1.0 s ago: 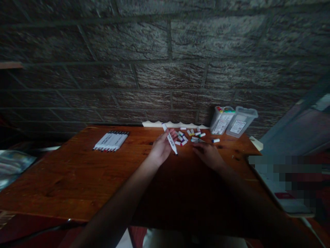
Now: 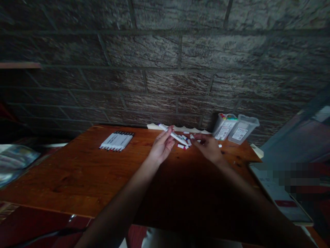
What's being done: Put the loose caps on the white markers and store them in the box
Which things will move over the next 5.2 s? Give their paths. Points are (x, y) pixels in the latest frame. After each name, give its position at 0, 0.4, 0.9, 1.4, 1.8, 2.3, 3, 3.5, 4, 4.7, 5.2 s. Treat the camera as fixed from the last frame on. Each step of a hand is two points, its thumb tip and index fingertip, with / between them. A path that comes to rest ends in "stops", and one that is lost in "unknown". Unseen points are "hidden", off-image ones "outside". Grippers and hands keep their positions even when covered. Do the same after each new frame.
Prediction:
white marker with purple ends: (174, 135) (177, 139) (176, 138) (175, 138) (176, 139) (173, 141) (163, 147) (164, 150) (168, 148) (171, 148) (179, 143)
white cap with purple end: (193, 138) (195, 153) (193, 156) (192, 159) (192, 159) (192, 157) (186, 165) (184, 169) (183, 169) (183, 166) (191, 152)
left hand: (172, 131)/(172, 127) (175, 133)/(174, 125) (174, 132)/(173, 123) (173, 132)/(172, 123) (174, 134)/(173, 123) (168, 135)/(170, 130) (154, 129)/(157, 140) (157, 131)/(158, 142) (157, 129)/(162, 141) (161, 130)/(165, 142) (169, 130)/(172, 131)
right hand: (192, 141)/(191, 139) (196, 156)/(193, 150) (194, 161)/(191, 153) (193, 161)/(190, 154) (193, 162)/(190, 155) (194, 160)/(191, 154) (188, 169)/(184, 163) (185, 171)/(182, 167) (184, 171)/(181, 169) (185, 170)/(182, 166) (194, 154)/(190, 151)

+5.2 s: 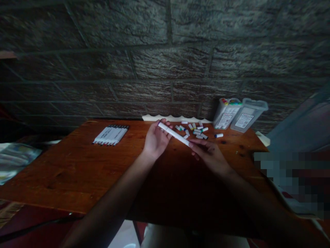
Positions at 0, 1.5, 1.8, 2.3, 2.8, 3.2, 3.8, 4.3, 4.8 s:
white marker with purple ends: (174, 134) (192, 139) (192, 134) (190, 133) (196, 140) (204, 135) (215, 143) (216, 146) (214, 144)
white cap with purple end: (187, 143) hidden (207, 140) (206, 137) (210, 135) (216, 126) (222, 132) (223, 135) (215, 126)
left hand: (161, 120)/(165, 121) (184, 134)/(184, 129) (177, 128)/(177, 123) (177, 130)/(178, 123) (190, 146)/(191, 147) (193, 149)/(194, 147) (184, 138)/(188, 141) stops
right hand: (190, 145)/(187, 142) (192, 144)/(190, 143) (197, 141)/(196, 134) (201, 136)/(198, 136) (213, 127)/(205, 134) (209, 130)/(204, 133) (234, 122)/(218, 142) (234, 123)/(222, 145) (213, 127)/(208, 131)

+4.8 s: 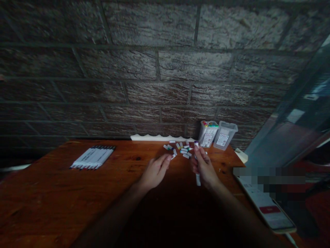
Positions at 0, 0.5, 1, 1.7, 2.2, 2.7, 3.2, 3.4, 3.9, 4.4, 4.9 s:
white marker with purple ends: (197, 164) (198, 164) (197, 163) (197, 165) (200, 168) (197, 163) (199, 165) (199, 167) (198, 169) (193, 161) (188, 150)
white cap with purple end: (196, 147) (202, 151) (200, 152) (200, 155) (206, 156) (197, 148) (203, 153) (203, 155) (202, 156) (199, 146) (202, 142)
left hand: (169, 158)/(173, 161) (170, 159)/(174, 161) (171, 160)/(174, 161) (172, 160)/(174, 161) (173, 161)/(175, 161) (173, 161)/(175, 161) (173, 161)/(175, 161) (173, 161)/(175, 161) (173, 162)/(175, 161) (177, 167)/(176, 172) (176, 165)/(176, 162)
right hand: (195, 148)/(191, 151) (209, 143)/(200, 162) (205, 144)/(198, 162) (204, 145)/(193, 152) (206, 146)/(203, 162) (198, 146)/(193, 149) (208, 143)/(198, 159) (205, 145)/(201, 161) (204, 145)/(201, 162) (197, 147)/(190, 146) (200, 145)/(201, 140)

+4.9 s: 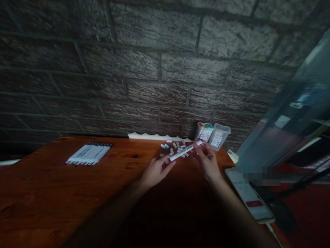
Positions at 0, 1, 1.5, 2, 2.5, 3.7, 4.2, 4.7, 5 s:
white dual-tip marker: (102, 154) (102, 154) (102, 154) (102, 154) hidden (160, 153) (160, 156) (163, 167) (163, 167)
left hand: (174, 164)/(174, 161) (173, 163)/(175, 162) (174, 163)/(175, 162) (167, 158)/(167, 161) (120, 150)/(115, 149) (156, 145)/(158, 141) (157, 148)/(159, 141) (163, 163)/(165, 153) (162, 160)/(165, 151)
right hand: (198, 146)/(198, 140) (206, 123)/(203, 125) (215, 124)/(211, 125) (186, 155)/(190, 165) (188, 158)/(191, 166) (185, 158)/(190, 168) (184, 159)/(188, 169) stops

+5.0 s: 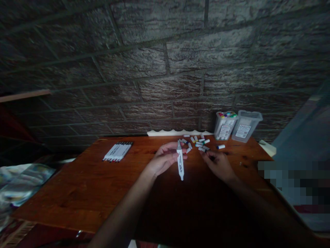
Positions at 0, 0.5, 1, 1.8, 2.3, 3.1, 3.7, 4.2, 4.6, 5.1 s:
white dual-tip marker: (180, 162) (178, 156) (179, 157) (178, 163) (179, 163) (174, 161) (174, 160) (185, 167) (190, 167) (189, 168)
white cap with pale pink end: hidden hidden hidden hidden hidden hidden hidden (208, 143) (204, 146) (201, 149)
left hand: (178, 155)/(181, 145) (174, 149)/(174, 141) (176, 150)/(177, 142) (178, 154)/(180, 144) (178, 155)/(180, 147) (179, 153)/(179, 146) (178, 151)/(179, 144) (187, 155)/(189, 149) (191, 161)/(190, 154) (193, 161)/(192, 155)
right hand: (202, 154)/(208, 164) (202, 153)/(205, 160) (206, 151)/(202, 149) (209, 150)/(206, 148) (208, 151)/(205, 150) (204, 140)/(200, 142) (202, 141)/(202, 142) (213, 142)/(210, 142) (210, 144)/(206, 144) (207, 148)/(205, 145)

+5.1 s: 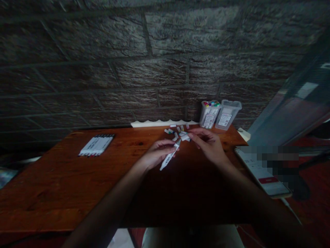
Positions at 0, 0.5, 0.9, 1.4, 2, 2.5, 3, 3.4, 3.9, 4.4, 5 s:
white dual-tip marker: (170, 156) (172, 156) (175, 156) (164, 145) (153, 148) (156, 138) (156, 135) (158, 134) (158, 133) (158, 131) (168, 134)
white cap with pale pink end: (185, 137) (183, 141) (184, 144) (161, 128) (144, 135) (147, 128) (145, 125) (145, 125) (145, 123) (145, 123) (153, 133)
left hand: (176, 149)/(177, 144) (178, 152)/(180, 147) (181, 155)/(182, 148) (160, 133)/(167, 132) (142, 128)/(146, 140) (146, 128)/(152, 127) (150, 127)/(153, 123) (152, 127)/(154, 125) (151, 126)/(152, 125) (151, 127)/(151, 121) (163, 135)/(163, 130)
right hand: (190, 135)/(189, 132) (188, 139)/(184, 135) (186, 140)/(187, 141) (191, 132)/(190, 140) (187, 135)/(191, 146) (187, 140)/(184, 139) (176, 138)/(171, 135) (184, 141)/(182, 134) (184, 143)/(184, 136) (182, 145)/(183, 141) (189, 135)/(188, 133)

